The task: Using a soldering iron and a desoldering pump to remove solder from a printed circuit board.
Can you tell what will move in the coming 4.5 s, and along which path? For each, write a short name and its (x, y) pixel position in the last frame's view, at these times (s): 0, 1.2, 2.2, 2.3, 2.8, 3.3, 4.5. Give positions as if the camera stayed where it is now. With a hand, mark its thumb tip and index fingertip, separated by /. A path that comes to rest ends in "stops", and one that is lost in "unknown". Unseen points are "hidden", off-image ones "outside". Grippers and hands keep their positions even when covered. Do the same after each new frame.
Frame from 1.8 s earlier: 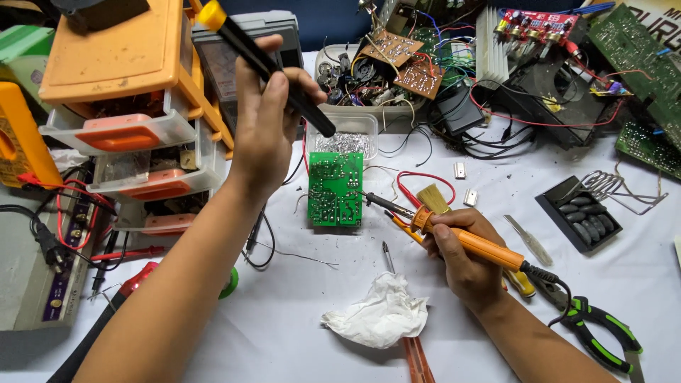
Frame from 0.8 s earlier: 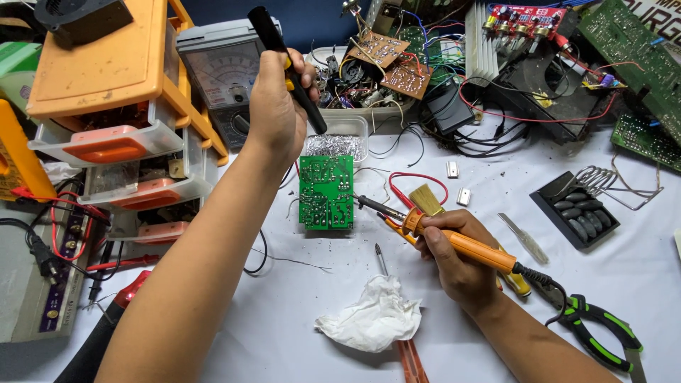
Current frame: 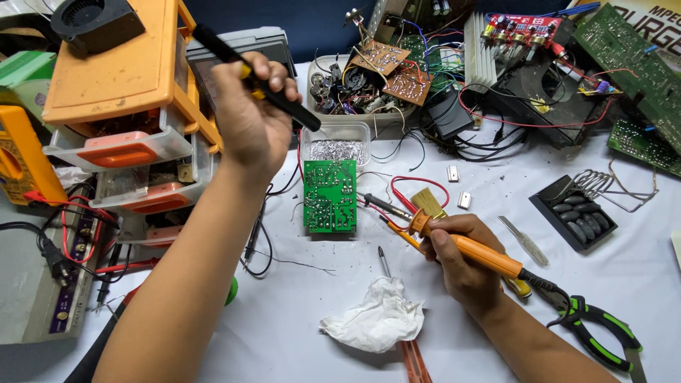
black and yellow desoldering pump: (259, 81) (238, 109) (201, 110) (193, 111) (190, 119) (185, 115) (279, 144)
orange soldering iron: (445, 233) (355, 136) (358, 134) (351, 122) (352, 115) (382, 146) (438, 240)
left hand: (241, 63)/(259, 75) (198, 89)/(223, 98) (152, 88)/(180, 98) (143, 92)/(173, 101) (138, 100)/(170, 109) (129, 101)/(168, 101) (283, 152)/(296, 133)
right hand: (439, 232)/(433, 226) (331, 158)/(333, 148) (339, 153)/(336, 146) (340, 138)/(330, 136) (342, 131)/(331, 128) (367, 160)/(361, 152) (424, 245)/(428, 231)

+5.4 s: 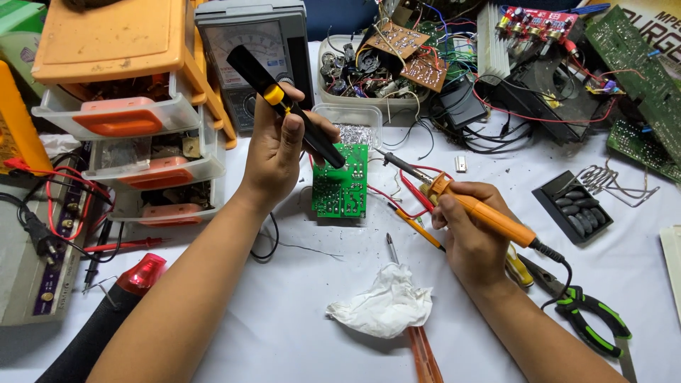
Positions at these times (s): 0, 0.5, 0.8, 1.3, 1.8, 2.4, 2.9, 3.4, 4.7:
black and yellow desoldering pump: (289, 110) (287, 110) (289, 114) (300, 121) (306, 123) (304, 120) (302, 119) (300, 119) (316, 136)
orange soldering iron: (460, 201) (453, 208) (453, 213) (446, 219) stops
left hand: (293, 118)/(301, 102) (290, 118)/(300, 100) (292, 123)/(303, 104) (312, 129)/(315, 116) (318, 132)/(320, 118) (315, 127)/(316, 119) (313, 127)/(314, 119) (312, 130)/(314, 119) (333, 155)/(328, 136)
right hand: (446, 195)/(450, 186) (442, 208)/(442, 197) (442, 211)/(442, 204) (435, 215)/(433, 209) stops

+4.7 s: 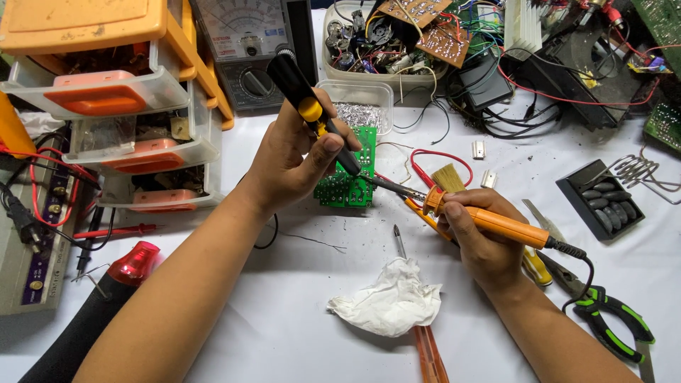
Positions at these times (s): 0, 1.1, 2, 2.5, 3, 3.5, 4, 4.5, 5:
black and yellow desoldering pump: (317, 118) (316, 29) (324, 11) (297, 31) (298, 90) (279, 82) (285, 82) (281, 85) (276, 82)
orange soldering iron: (456, 209) (476, 210) (476, 212) (479, 203) (476, 202) stops
left hand: (336, 141)/(332, 118) outside/(323, 24) outside/(334, 8) (310, 42)/(314, 11) (313, 102)/(318, 82) (287, 90)/(297, 84) (298, 94)/(303, 87) (292, 95)/(299, 89) (290, 95)/(297, 84)
right hand: (451, 204)/(448, 204) (472, 202)/(463, 203) (471, 204)/(463, 202) (475, 197)/(464, 191) (472, 195)/(464, 189) stops

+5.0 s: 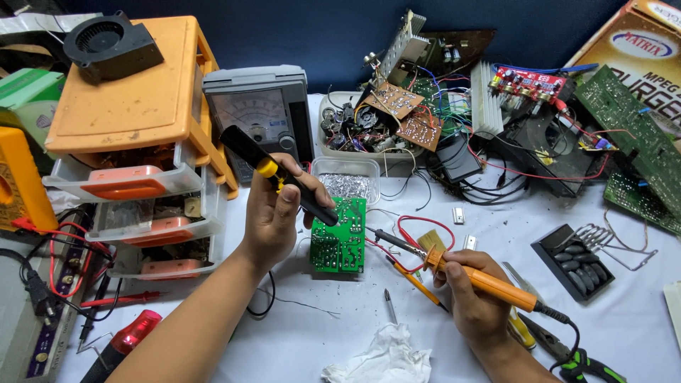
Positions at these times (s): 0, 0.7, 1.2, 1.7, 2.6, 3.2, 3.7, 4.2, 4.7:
black and yellow desoldering pump: (280, 177) (281, 178) (277, 176) (278, 175) (295, 174) (300, 178) (293, 176) (264, 174) (266, 176)
left hand: (291, 189)/(297, 176) (291, 190)/(297, 177) (288, 188)/(295, 177) (291, 191)/(298, 178) (311, 189)/(317, 177) (318, 196)/(323, 183) (307, 191)/(317, 181) (276, 183)/(292, 182) (281, 184)/(294, 184)

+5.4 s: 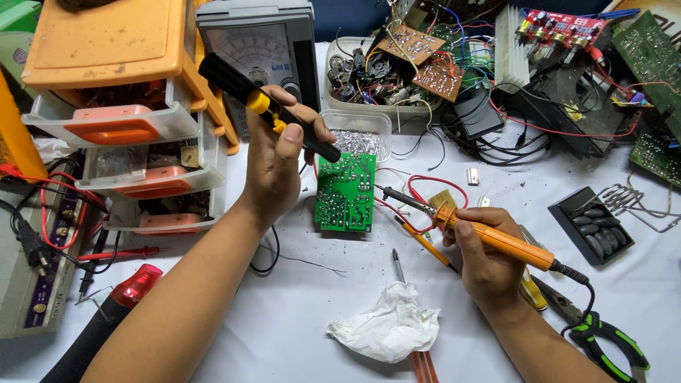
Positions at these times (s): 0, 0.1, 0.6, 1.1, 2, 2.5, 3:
black and yellow desoldering pump: (271, 110) (274, 108) (293, 114) (345, 115) (321, 134) stops
left hand: (292, 126)/(295, 105) (292, 127)/(297, 106) (310, 131)/(317, 117) (360, 144)/(368, 117) (338, 156)/(342, 134) stops

